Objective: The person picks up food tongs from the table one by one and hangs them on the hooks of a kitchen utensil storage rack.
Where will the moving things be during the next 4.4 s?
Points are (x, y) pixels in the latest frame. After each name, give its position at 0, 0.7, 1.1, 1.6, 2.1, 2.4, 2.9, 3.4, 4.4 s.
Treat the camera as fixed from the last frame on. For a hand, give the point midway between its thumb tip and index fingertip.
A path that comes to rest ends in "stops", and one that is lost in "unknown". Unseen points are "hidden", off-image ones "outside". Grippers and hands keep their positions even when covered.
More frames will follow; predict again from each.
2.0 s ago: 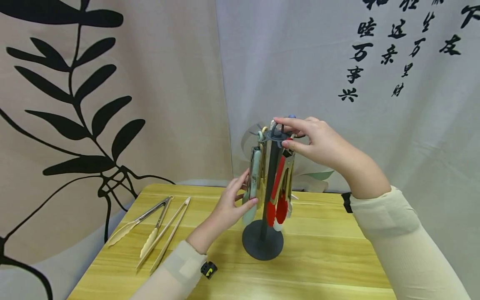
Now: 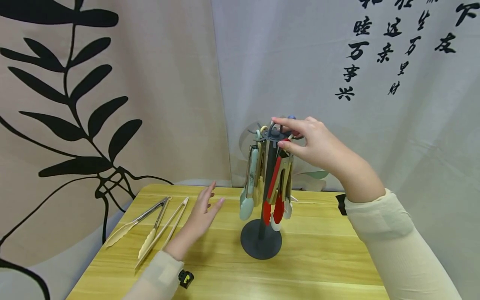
cream plastic tongs: (167, 230) (167, 230) (167, 230) (167, 230) (175, 223) (175, 223) (175, 222) (177, 216) (182, 208)
left hand: (215, 189) (193, 199) (186, 207) (180, 217) (174, 218) (171, 220) (168, 219) (170, 213) (178, 202)

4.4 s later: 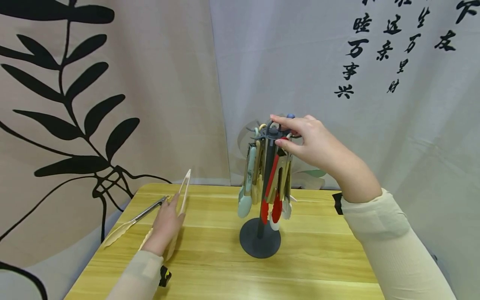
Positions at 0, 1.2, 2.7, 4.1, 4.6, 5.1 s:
cream plastic tongs: (179, 208) (196, 190) (212, 173) (235, 168) (237, 168) (243, 168)
left hand: (176, 202) (195, 187) (210, 173) (231, 169) (234, 171) (240, 174)

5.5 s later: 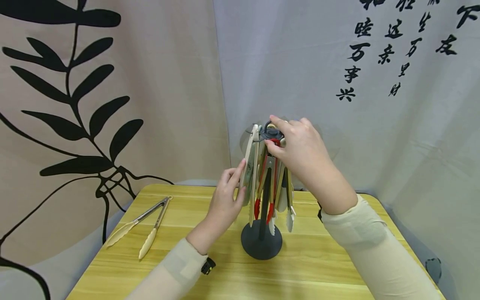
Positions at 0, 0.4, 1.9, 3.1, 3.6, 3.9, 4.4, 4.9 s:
left hand: (241, 174) (240, 174) (195, 194) (161, 214) (151, 214) (151, 213) (145, 216) (144, 223)

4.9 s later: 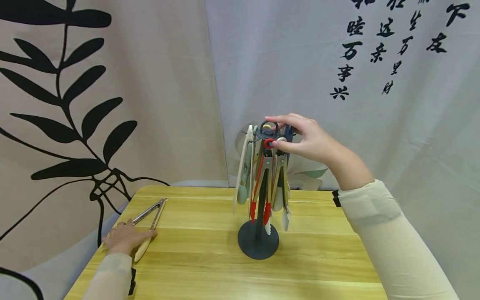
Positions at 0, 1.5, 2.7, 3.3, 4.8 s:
steel tongs with cream tips: (144, 224) (151, 216) (165, 200) (176, 190) (202, 180)
left hand: (139, 226) (146, 217) (161, 202) (172, 194) (198, 185)

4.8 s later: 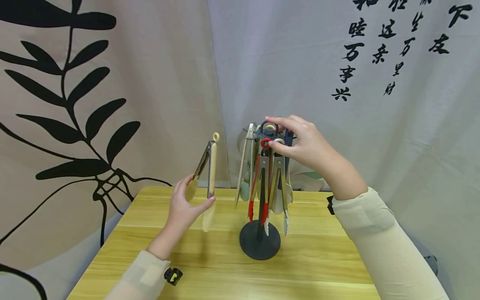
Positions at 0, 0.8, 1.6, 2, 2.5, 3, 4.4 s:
steel tongs with cream tips: (204, 180) (218, 179) (224, 179) (225, 178) (229, 178) (232, 178) (244, 179)
left hand: (200, 185) (214, 186) (219, 186) (220, 185) unknown

